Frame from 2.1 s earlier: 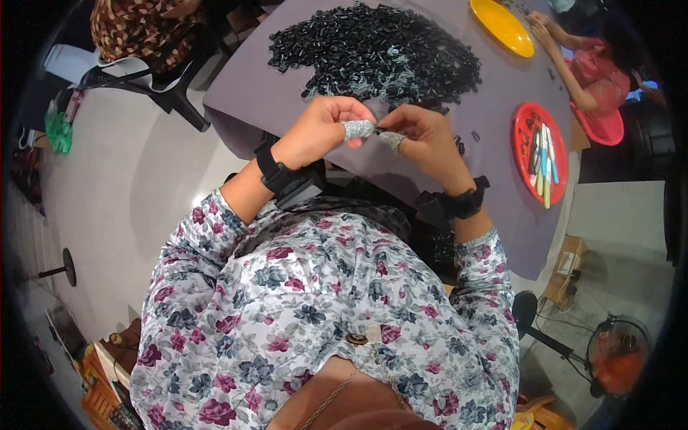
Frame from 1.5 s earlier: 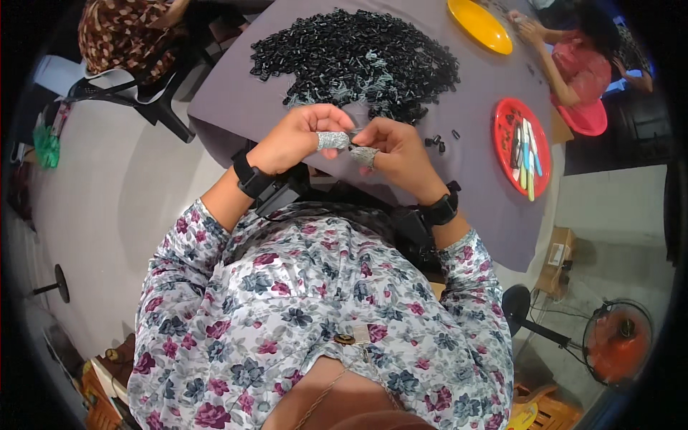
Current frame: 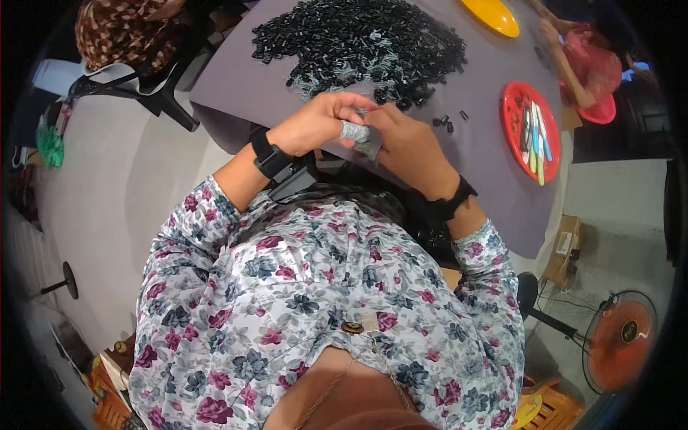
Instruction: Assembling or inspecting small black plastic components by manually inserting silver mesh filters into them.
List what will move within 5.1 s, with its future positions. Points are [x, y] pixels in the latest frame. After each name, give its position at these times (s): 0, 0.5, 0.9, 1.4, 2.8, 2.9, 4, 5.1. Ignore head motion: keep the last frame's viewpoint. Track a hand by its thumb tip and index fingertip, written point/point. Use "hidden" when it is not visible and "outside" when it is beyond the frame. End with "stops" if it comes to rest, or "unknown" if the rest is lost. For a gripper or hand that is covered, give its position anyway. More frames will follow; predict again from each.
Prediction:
small black plastic component: [400, 128] [432, 126] [453, 126] hidden hidden hidden hidden hidden
left hand: [359, 132]/[376, 111] [363, 159]/[388, 140] [356, 118]/[378, 110] [350, 114]/[357, 110] [366, 96]/[372, 89] [364, 94]/[371, 87] [363, 96]/[379, 91] [370, 90]/[378, 90]
right hand: [374, 143]/[372, 128] [371, 172]/[375, 160] [457, 133]/[458, 127] [406, 123]/[398, 113] [413, 126]/[403, 114] [414, 125]/[403, 113] [396, 114]/[390, 101] [391, 113]/[387, 100]

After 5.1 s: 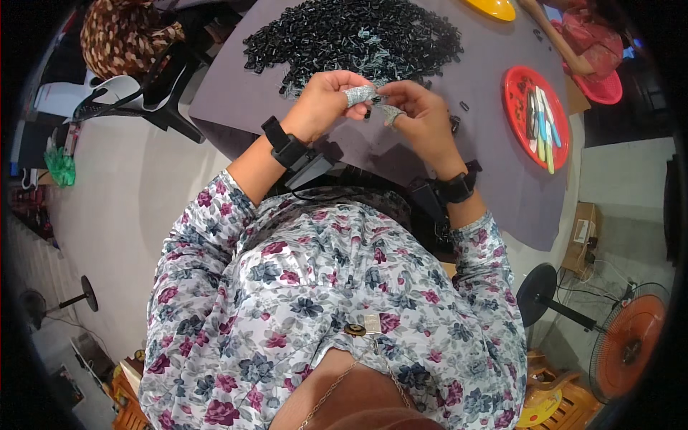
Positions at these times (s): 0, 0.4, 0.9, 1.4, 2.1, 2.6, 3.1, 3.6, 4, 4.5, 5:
small black plastic component: [377, 98] [381, 103] [376, 101] [381, 98] [379, 109] [375, 107] [378, 109] [379, 121] [363, 114] [343, 104] [352, 106]
left hand: [365, 90]/[373, 89] [368, 98]/[377, 95] [367, 97]/[378, 86] [368, 96]/[379, 90] [361, 96]/[370, 94] [363, 102]/[371, 102] [369, 109]/[375, 109] [371, 118]/[377, 121] [351, 107]/[358, 108] [329, 99]/[337, 101] [339, 101]/[345, 102]
right hand: [388, 111]/[383, 98] [392, 108]/[385, 98] [391, 115]/[379, 96] [390, 106]/[383, 94] [389, 108]/[386, 99] [385, 115]/[380, 104] [390, 125]/[378, 102] [389, 126]/[379, 98] [377, 117]/[371, 94] [376, 116]/[370, 106] [378, 113]/[369, 104]

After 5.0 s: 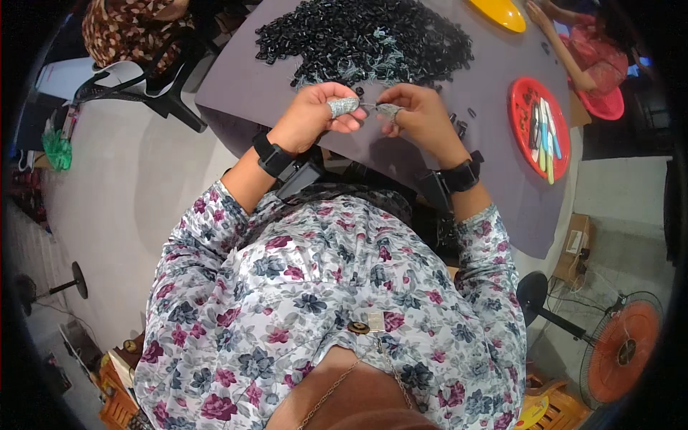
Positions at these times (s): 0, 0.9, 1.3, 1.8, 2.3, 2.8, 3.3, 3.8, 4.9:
small black plastic component: [361, 104] [379, 125] hidden hidden hidden hidden hidden hidden [469, 114]
left hand: [349, 99]/[354, 100] [370, 125]/[377, 122] [347, 135]/[367, 129] [341, 141]/[380, 113] [350, 145]/[391, 119] [348, 148]/[390, 119] [349, 145]/[394, 106] [349, 145]/[379, 117] [376, 105]/[391, 97]
right hand: [386, 113]/[378, 103] [393, 131]/[381, 118] [379, 136]/[366, 128] [375, 139]/[366, 133] [376, 148]/[374, 146] [375, 148]/[367, 139] [379, 147]/[376, 142] [373, 143]/[366, 139] [478, 133]/[476, 122]

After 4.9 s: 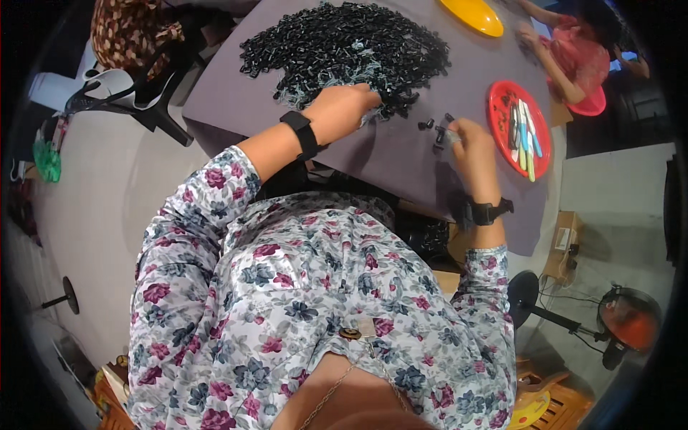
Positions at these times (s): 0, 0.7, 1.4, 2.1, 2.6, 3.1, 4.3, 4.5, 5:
small silver metal insert: hidden hidden hidden [381, 124] [405, 137] [399, 148] hidden hidden hidden
left hand: [356, 115]/[371, 106] [346, 107]/[354, 103] [332, 130]/[345, 124] [350, 117]/[361, 115] [346, 109]/[366, 96] [340, 112]/[358, 105] [380, 106]/[387, 103] [361, 100]/[367, 98] [384, 100]/[393, 97]
right hand: [458, 137]/[456, 127] [391, 131]/[384, 124] [398, 142]/[395, 129] [392, 133]/[386, 123] [414, 147]/[409, 138] [408, 156]/[404, 148] stops

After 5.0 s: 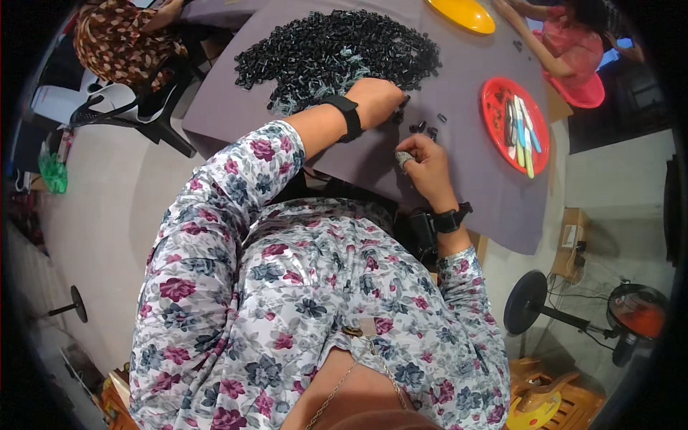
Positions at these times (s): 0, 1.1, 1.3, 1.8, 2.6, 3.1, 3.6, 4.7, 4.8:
small black plastic component: hidden hidden hidden [345, 136] [357, 152] [350, 160] [351, 164] [340, 128] [339, 128]
small silver metal insert: hidden hidden [403, 149] [372, 138] hidden hidden hidden hidden hidden
left hand: [381, 106]/[391, 103] [388, 121]/[398, 115] [380, 126]/[391, 117] [336, 136]/[348, 128] [347, 155]/[356, 152] [340, 160]/[353, 159] [339, 165]/[352, 164] [327, 127]/[335, 124] [327, 126]/[335, 124]
right hand: [404, 159]/[400, 151] [404, 158]/[402, 151] [408, 158]/[406, 149] [382, 144]/[379, 135] [363, 158]/[361, 153] [359, 164]/[355, 150] [364, 165]/[356, 148] [389, 107]/[375, 95] [394, 107]/[381, 95]

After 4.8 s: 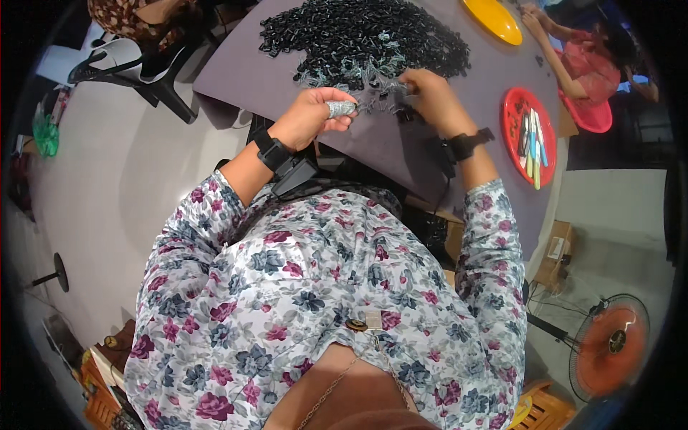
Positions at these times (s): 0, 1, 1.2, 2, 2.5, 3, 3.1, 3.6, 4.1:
small black plastic component: [358, 107] [358, 106] [356, 106] [357, 106] [370, 107] [373, 114] [372, 116] [369, 132] hidden
small silver metal insert: hidden hidden hidden [383, 71] [373, 106] [375, 113] hidden hidden hidden
left hand: [345, 104]/[354, 103] [347, 103]/[355, 102] [345, 103]/[354, 102] [346, 102]/[352, 101] [359, 106]/[366, 103] [357, 113]/[369, 108] [359, 113]/[370, 107] [359, 121]/[372, 112] [361, 131]/[377, 115]
right hand: [415, 95]/[403, 81] [384, 75]/[384, 71] [372, 75]/[371, 71] [398, 80]/[389, 67] [383, 113]/[376, 100] [381, 125]/[375, 110] [380, 127]/[374, 111] [374, 141]/[365, 121] [366, 142]/[375, 129]

